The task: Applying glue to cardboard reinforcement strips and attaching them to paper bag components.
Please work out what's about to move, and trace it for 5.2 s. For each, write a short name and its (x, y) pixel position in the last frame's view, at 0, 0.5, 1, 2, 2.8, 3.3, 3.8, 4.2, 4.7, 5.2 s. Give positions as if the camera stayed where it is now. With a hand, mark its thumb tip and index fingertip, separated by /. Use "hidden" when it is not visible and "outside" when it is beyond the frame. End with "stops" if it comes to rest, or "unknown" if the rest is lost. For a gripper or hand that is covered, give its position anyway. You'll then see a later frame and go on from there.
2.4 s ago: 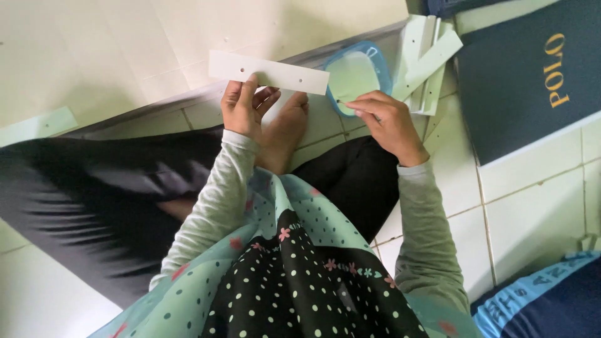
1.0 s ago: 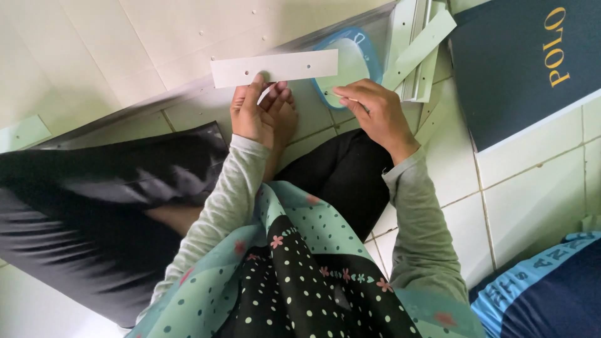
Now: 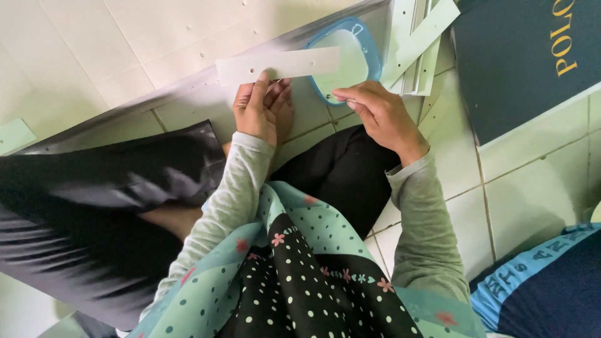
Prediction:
white cardboard strip with two holes: (279, 66) (283, 65) (298, 64) (328, 72) (324, 66) (323, 66) (323, 67) (318, 66) (286, 56) (292, 37)
wooden glue applicator stick: (349, 99) (361, 92) (380, 83) (366, 83) (389, 78) (373, 81) (365, 84) (385, 78) (355, 86) hidden
left hand: (264, 77)/(268, 84) (270, 76)/(272, 82) (288, 77)/(287, 75) (314, 88)/(320, 81) (309, 83)/(315, 75) (308, 83)/(315, 78) (307, 83)/(316, 81) (301, 81)/(309, 81) (265, 75)/(266, 76) (267, 122)/(289, 98)
right hand: (351, 99)/(335, 91) (355, 92)/(348, 80) (393, 84)/(390, 69) (379, 80)/(378, 67) (405, 75)/(406, 61) (387, 80)/(385, 64) (379, 82)/(376, 68) (402, 78)/(404, 59) (384, 73)/(397, 46) (271, 73)/(276, 19)

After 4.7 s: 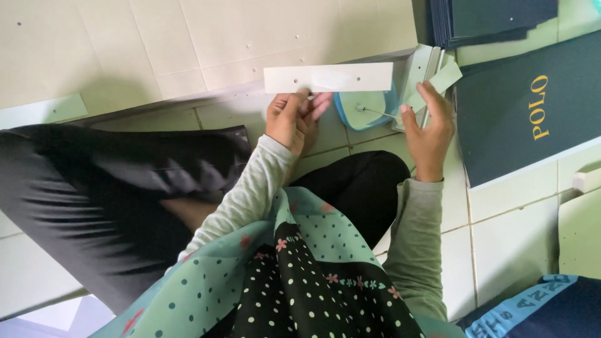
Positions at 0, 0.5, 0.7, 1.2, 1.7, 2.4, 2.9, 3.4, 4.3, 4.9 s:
white cardboard strip with two holes: (328, 78) (347, 59) (304, 57) (275, 62) (275, 62) (275, 64) (274, 64) (279, 64) stops
left hand: (307, 90)/(306, 92) (309, 125)/(323, 112) (245, 114)/(236, 87) (247, 88)/(235, 62) (245, 89)/(235, 64) (247, 91)/(235, 63) (245, 86)/(234, 63) stops
right hand: (405, 105)/(419, 85) (323, 84)/(337, 44) (312, 75)/(300, 28) (283, 71)/(282, 57) (299, 58)/(295, 52) (302, 65)/(298, 58) (301, 62)/(296, 58) (317, 65)/(312, 51) (320, 56)/(314, 51) (316, 61)/(314, 56)

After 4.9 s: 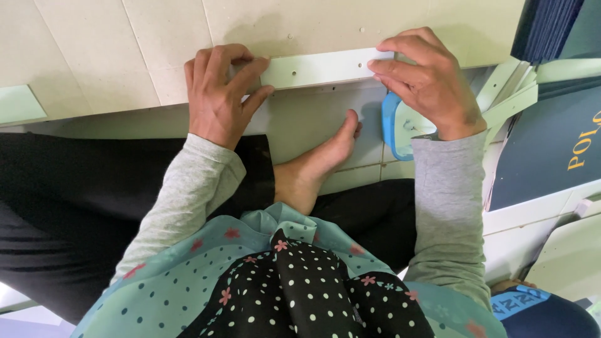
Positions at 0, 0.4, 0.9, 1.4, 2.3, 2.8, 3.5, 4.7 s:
left hand: (271, 83)/(264, 65) (274, 81)/(263, 64) (271, 82)/(262, 61) (274, 83)/(290, 71) (271, 90)/(304, 65) (279, 86)/(300, 68) (284, 86)/(301, 73) (285, 88)/(305, 66)
right hand: (373, 70)/(375, 67) (372, 69)/(373, 66) (372, 66)/(370, 66) (369, 61)/(370, 67) (367, 70)/(363, 57) (349, 73)/(347, 61) (360, 60)/(359, 52) (327, 72)/(327, 57)

